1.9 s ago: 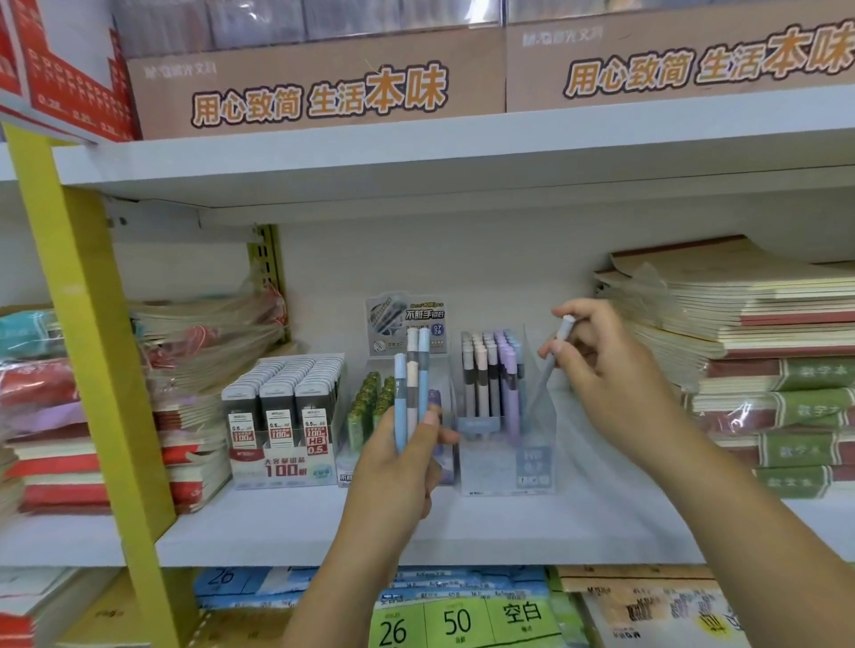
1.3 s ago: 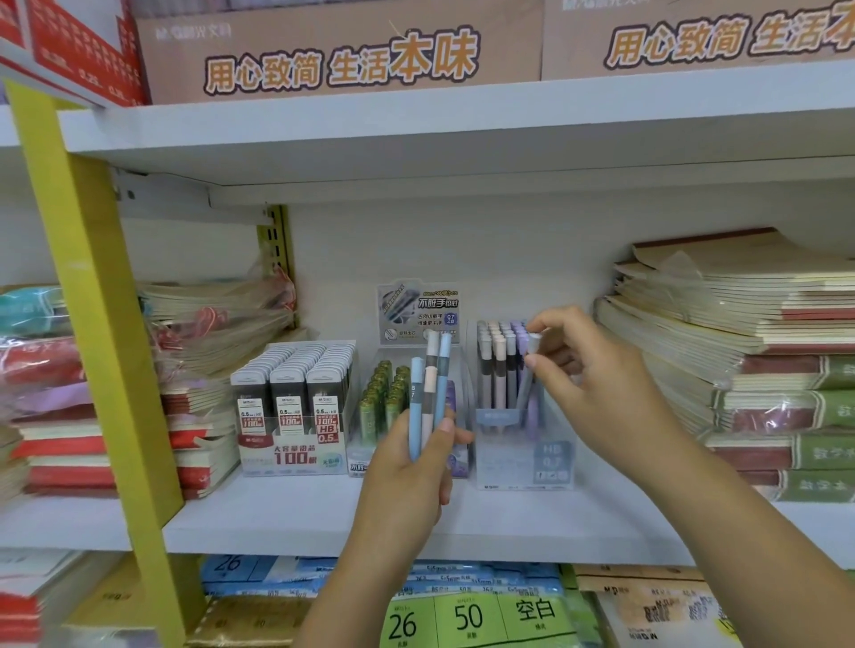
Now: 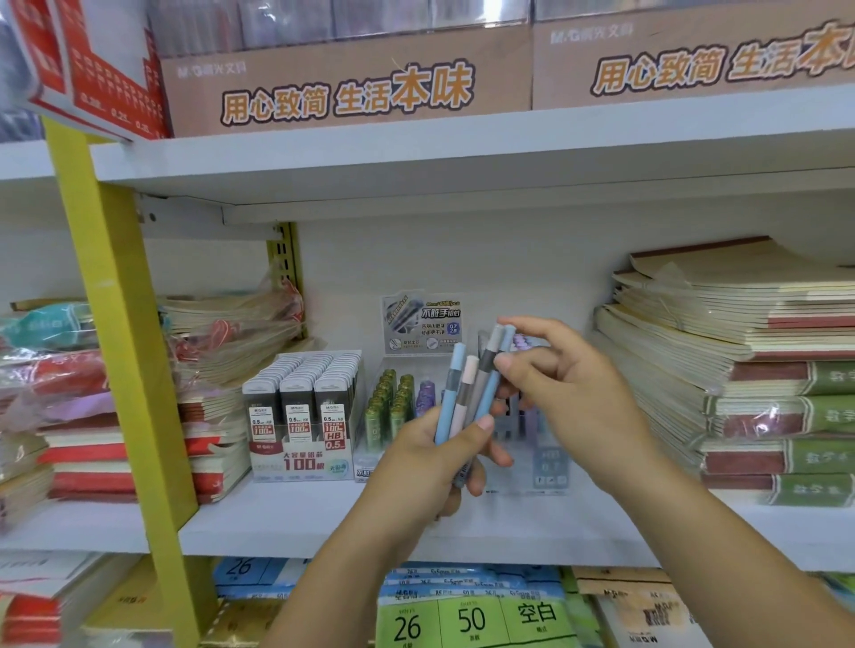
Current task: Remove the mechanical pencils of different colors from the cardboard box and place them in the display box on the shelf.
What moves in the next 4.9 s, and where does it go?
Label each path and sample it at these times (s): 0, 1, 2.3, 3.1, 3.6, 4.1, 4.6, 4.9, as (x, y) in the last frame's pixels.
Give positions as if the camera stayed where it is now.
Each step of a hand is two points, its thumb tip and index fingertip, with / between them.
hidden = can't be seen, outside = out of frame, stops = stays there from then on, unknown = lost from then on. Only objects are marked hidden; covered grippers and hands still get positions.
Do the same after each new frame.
light blue mechanical pencil: (493, 378) (556, 381) (539, 400) hidden hidden hidden hidden hidden
gray mechanical pencil: (481, 378) (461, 386) (534, 363) (509, 392) (493, 391) hidden hidden hidden
pale pink mechanical pencil: (461, 405) hidden (433, 406) (437, 404) (435, 407) (455, 401) (539, 357) (517, 388)
light blue mechanical pencil: (449, 397) (429, 405) (418, 404) (422, 405) (420, 406) (439, 400) (442, 410) (434, 407)
left hand: (487, 415)/(501, 411) (450, 412)/(464, 434) (436, 401)/(455, 433) (435, 405)/(454, 404) (433, 406)/(451, 409) (454, 407)/(475, 403) (448, 415)/(476, 413) (443, 417)/(464, 426)
right hand: (496, 355)/(488, 325) (545, 357)/(565, 329) (538, 332)/(555, 307) (500, 362)/(510, 340) (495, 367)/(487, 343) (496, 351)/(481, 338) (559, 312)/(570, 290) (519, 354)/(520, 339)

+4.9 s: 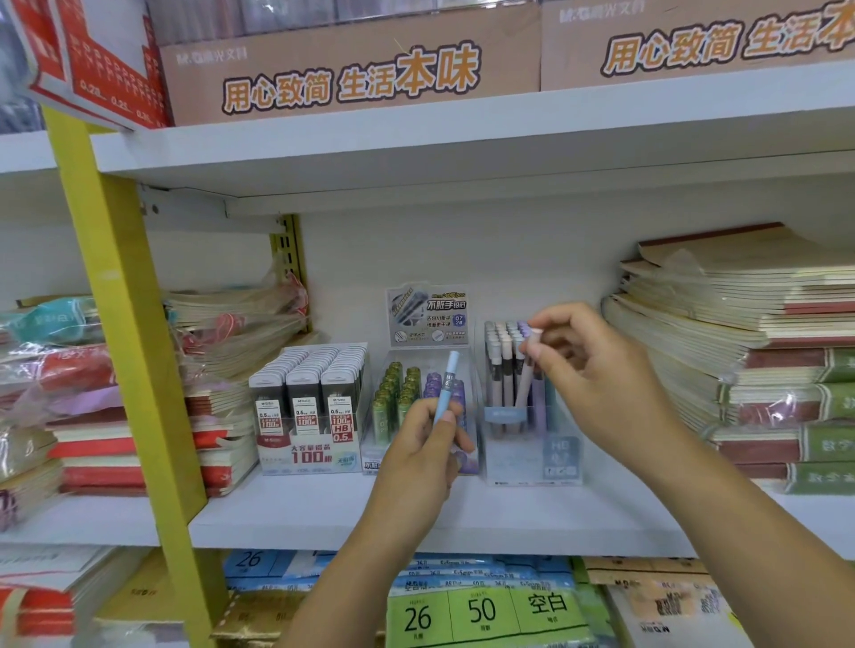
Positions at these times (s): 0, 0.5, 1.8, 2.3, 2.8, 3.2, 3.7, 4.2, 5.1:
light blue mechanical pencil: (442, 398) (445, 394) (569, 373) (558, 390) (547, 404) hidden hidden hidden hidden
left hand: (451, 408)/(473, 417) (452, 403)/(476, 395) (508, 439)/(509, 392) (510, 445)/(513, 390) outside outside outside outside outside
right hand: (529, 344)/(529, 328) (516, 354)/(511, 330) (564, 341)/(569, 325) (555, 370)/(549, 347) outside outside outside outside outside

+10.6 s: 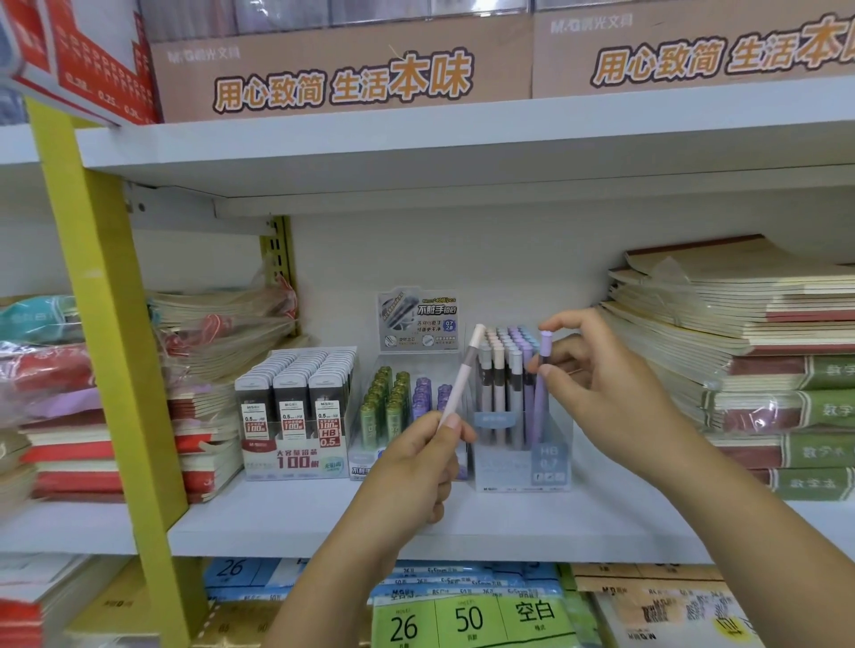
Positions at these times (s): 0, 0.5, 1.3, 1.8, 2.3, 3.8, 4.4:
pale pink mechanical pencil: (461, 378) (458, 377) (527, 349) (512, 382) (504, 391) stops
left hand: (452, 414)/(476, 446) (449, 412)/(472, 443) (469, 416)/(471, 389) (485, 446)/(486, 393) (482, 444)/(483, 396) (446, 456)/(429, 383) (307, 401)/(293, 344)
right hand: (539, 364)/(539, 337) (544, 361)/(528, 331) (546, 319)/(557, 288) (510, 364)/(508, 323) (504, 360)/(495, 334) (471, 393)/(488, 318) (354, 410)/(363, 354)

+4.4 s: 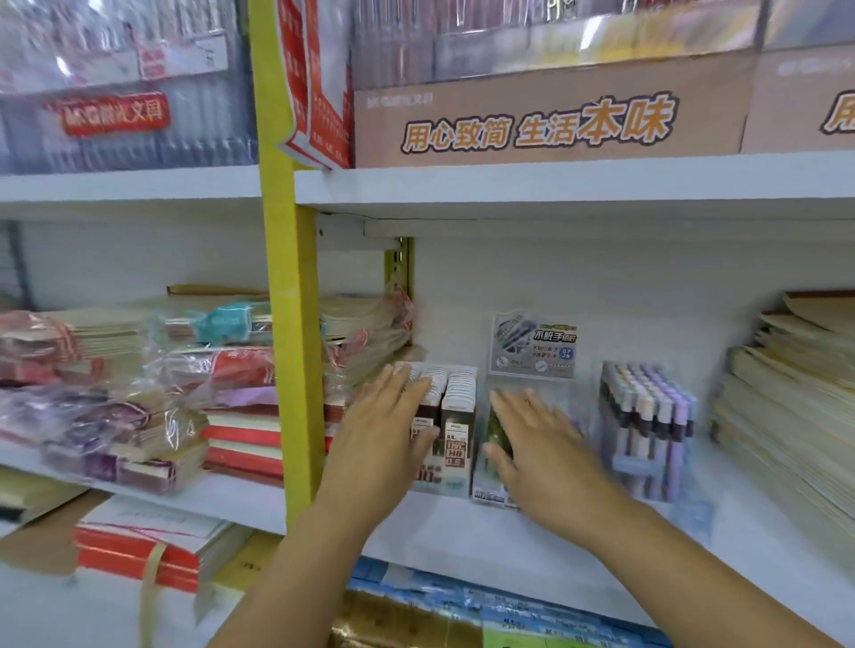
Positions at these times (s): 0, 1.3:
left hand: (438, 420)/(427, 364) (458, 410)/(465, 370)

